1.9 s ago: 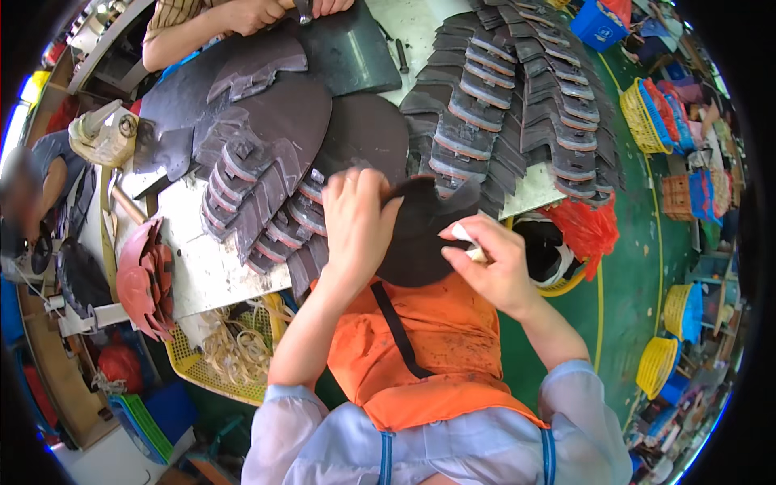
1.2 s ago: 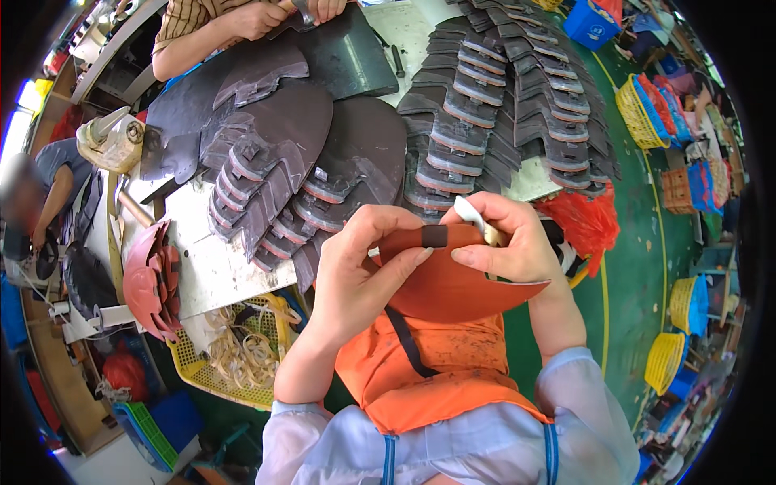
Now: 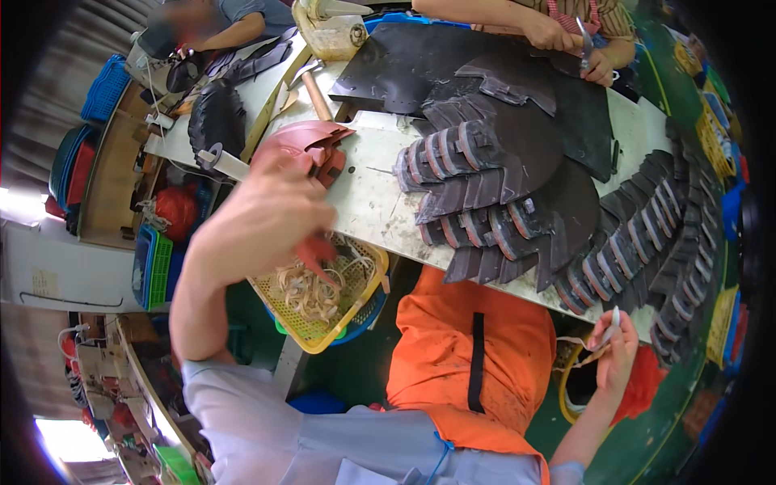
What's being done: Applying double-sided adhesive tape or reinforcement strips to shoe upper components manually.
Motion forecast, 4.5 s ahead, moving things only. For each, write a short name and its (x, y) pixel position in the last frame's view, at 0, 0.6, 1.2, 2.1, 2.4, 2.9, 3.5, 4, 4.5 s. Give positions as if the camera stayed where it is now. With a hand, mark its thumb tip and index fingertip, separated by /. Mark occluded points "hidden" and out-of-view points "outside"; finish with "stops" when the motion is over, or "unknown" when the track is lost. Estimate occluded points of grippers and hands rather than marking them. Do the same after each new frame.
brown and red leather shoe upper: (309, 242) (290, 164) stops
brown and red leather shoe upper: (512, 75) (512, 75) (512, 75) (515, 51) (610, 205) (571, 273) (566, 267) (555, 297) (553, 290)
white tape strip with tan backing: (607, 332) (549, 325) (587, 310) (622, 351) (650, 352) (553, 344) (582, 313) (578, 287) (573, 294)
left hand: (298, 233)/(320, 223) (543, 333)/(565, 305) (573, 284)/(591, 256) (492, 42)/(486, 41) (575, 181)/(586, 117) (558, 244)/(571, 225) (554, 228)/(568, 216) (551, 285)/(569, 256) (549, 263)/(561, 245)
right hand: (614, 325)/(605, 318) (533, 338)/(541, 320) (577, 312)/(593, 306) (618, 343)/(615, 346) (647, 342)/(644, 343) (552, 341)/(566, 336) (570, 311)/(581, 309) (582, 289)/(585, 288) (596, 335)/(604, 301)

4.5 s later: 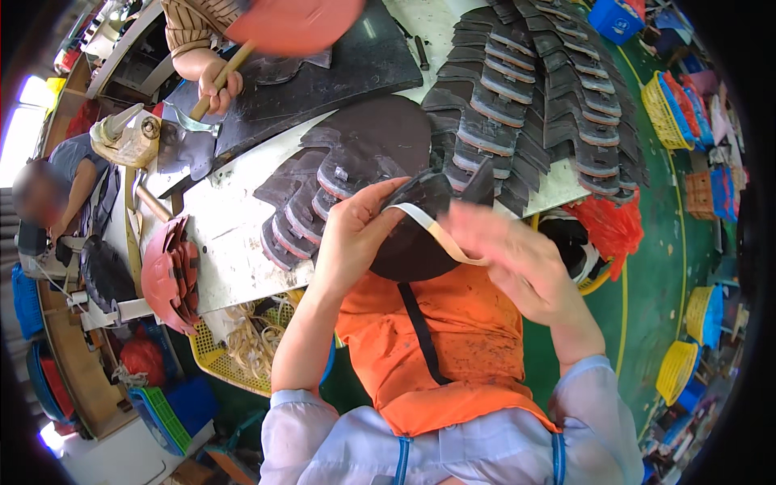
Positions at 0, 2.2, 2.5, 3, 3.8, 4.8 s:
brown and red leather shoe upper: (418, 236) (465, 223) (465, 240) (458, 241) (471, 228) (462, 293)
white tape strip with tan backing: (436, 230) (450, 134) (455, 189) (470, 203) (506, 238) (509, 186)
left hand: (400, 212)/(405, 182) (453, 215)/(465, 182) (451, 225)/(458, 194) (433, 212)/(440, 180) (462, 254)/(464, 236) (435, 273)/(419, 224)
right hand: (482, 265)/(463, 225) (448, 147)/(446, 134) (462, 193)/(455, 180) (459, 202)/(456, 190) (458, 269)/(484, 220) (472, 228)/(464, 171)

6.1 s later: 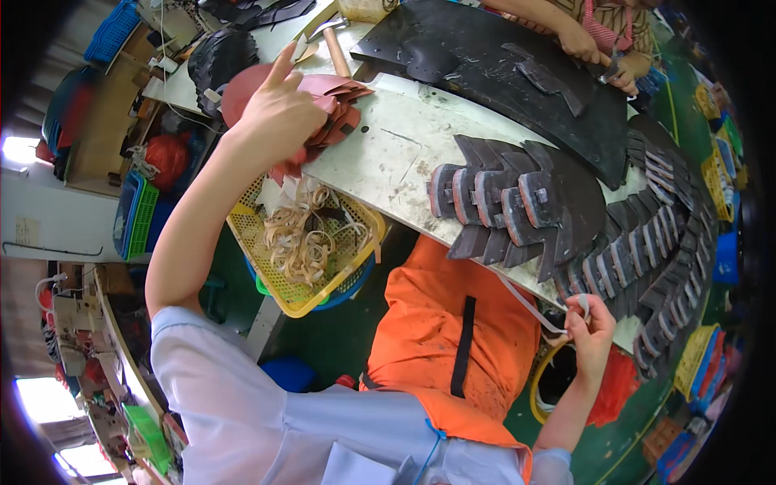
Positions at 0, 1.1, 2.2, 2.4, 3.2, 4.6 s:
brown and red leather shoe upper: (285, 109) (306, 115) stops
brown and red leather shoe upper: (552, 75) (552, 75) (562, 296) (552, 290) (573, 298) (583, 310)
white tape strip with tan backing: (575, 309) (609, 300) (630, 342) (586, 289) (594, 288) (595, 286)
left hand: (302, 130)/(310, 129) (590, 233)/(602, 207) (566, 258)/(583, 254) (564, 268)/(583, 257) (570, 270)/(583, 258) (565, 295)/(595, 306)
right hand: (570, 314)/(571, 302) (609, 314)/(609, 315) (625, 346)/(627, 343) (589, 297)/(594, 296) (616, 299)/(620, 294) (593, 294)/(592, 282)

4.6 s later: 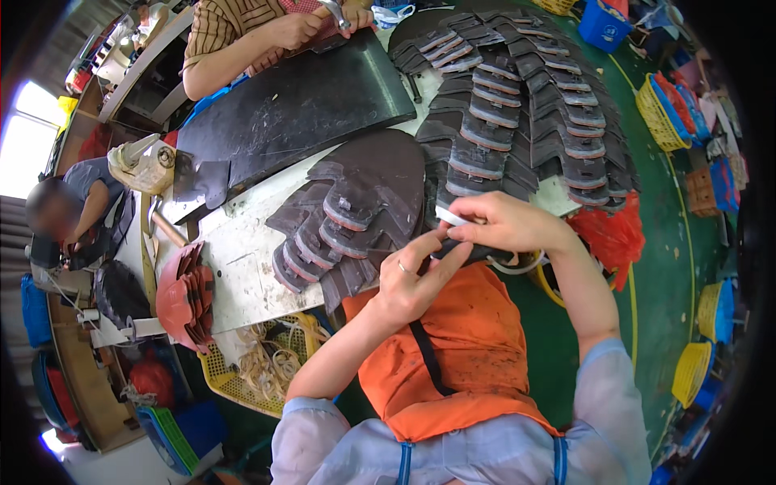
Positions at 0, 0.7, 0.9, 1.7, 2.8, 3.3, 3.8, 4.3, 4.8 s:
brown and red leather shoe upper: (461, 250) (460, 260) (462, 262) (445, 256) (288, 364) (178, 296) stops
brown and red leather shoe upper: hidden hidden hidden hidden (249, 146) (249, 146) (262, 181) (438, 295) (447, 239)
white tape strip with tan backing: (453, 218) (452, 229) (501, 289) (509, 235) (484, 231) (453, 252) (494, 228) (563, 274) (470, 258)
left hand: (435, 254)/(462, 239) (447, 249)/(447, 226) (448, 249)/(447, 217) (453, 269)/(441, 227) (288, 342)/(294, 320) (251, 213)/(251, 199) (225, 207)/(222, 184) (445, 263)/(450, 240) (431, 254)/(427, 219)
right hand: (456, 228)/(451, 216) (463, 233)/(459, 223) (461, 235)/(458, 222) (482, 280)/(492, 233) (483, 245)/(475, 237) (457, 272)/(443, 255) (494, 242)/(491, 230) (459, 272)/(458, 259) (469, 266)/(470, 257)

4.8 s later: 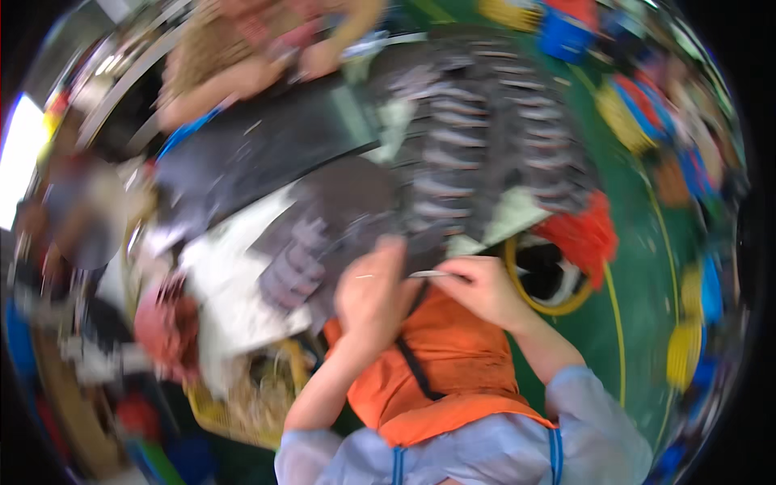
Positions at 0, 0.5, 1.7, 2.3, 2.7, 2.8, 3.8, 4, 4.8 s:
brown and red leather shoe upper: (410, 261) hidden hidden (382, 291) (391, 283) (393, 275) (390, 276) (391, 274) (420, 255)
white tape strip with tan backing: (434, 275) (567, 322) (482, 367) (388, 247) (395, 244) (399, 243) (384, 238) (385, 240) (402, 192)
left hand: (398, 277)/(389, 245) (339, 236)/(327, 218) (343, 249)/(337, 234) (380, 272)/(378, 236) (372, 254)/(373, 228) (370, 260)/(370, 234) (362, 262)/(367, 244) (361, 264)/(367, 243) (406, 260)/(416, 232)
right hand: (434, 282)/(434, 275) (567, 335)/(566, 326) (375, 303)/(395, 296) (389, 252)/(393, 246) (393, 246)/(397, 245) (403, 231)/(406, 234) (397, 234)/(413, 232) (398, 232)/(413, 237) (400, 204)/(400, 186)

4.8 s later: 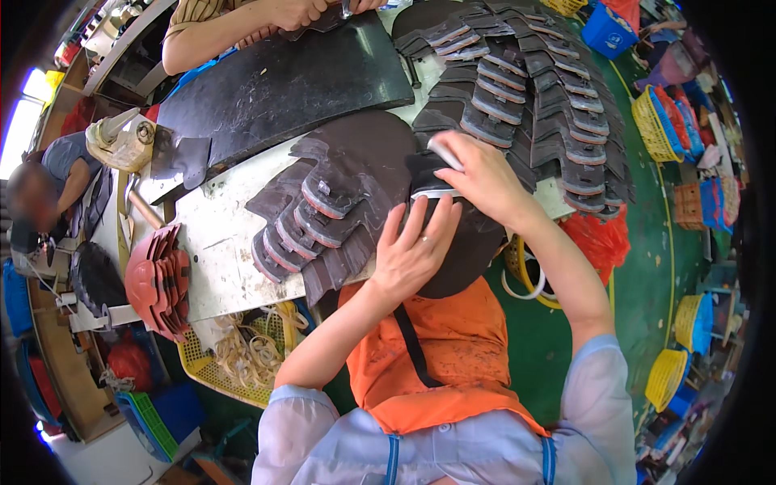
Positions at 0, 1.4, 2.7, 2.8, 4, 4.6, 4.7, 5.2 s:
brown and red leather shoe upper: (458, 236) (455, 243) (457, 332) (451, 329) (153, 286) stops
brown and red leather shoe upper: hidden hidden hidden hidden (286, 86) (424, 241) (438, 256) (430, 239)
white tape strip with tan backing: (444, 155) (489, 279) (491, 273) (485, 266) (431, 282) (474, 243) (467, 249) (460, 253)
left hand: (433, 231)/(451, 204) (441, 255)/(439, 250) (426, 307)/(415, 279) (419, 305)/(408, 277) (310, 114)/(309, 106) (406, 214)/(423, 196) (433, 237)/(445, 212) (398, 253)/(401, 247)
right hand: (440, 168)/(443, 148) (465, 267)/(460, 233) (453, 276)/(445, 266) (450, 271)/(440, 255) (425, 284)/(432, 281) (477, 248)/(487, 250) (463, 259)/(471, 257) (497, 249)/(510, 246)

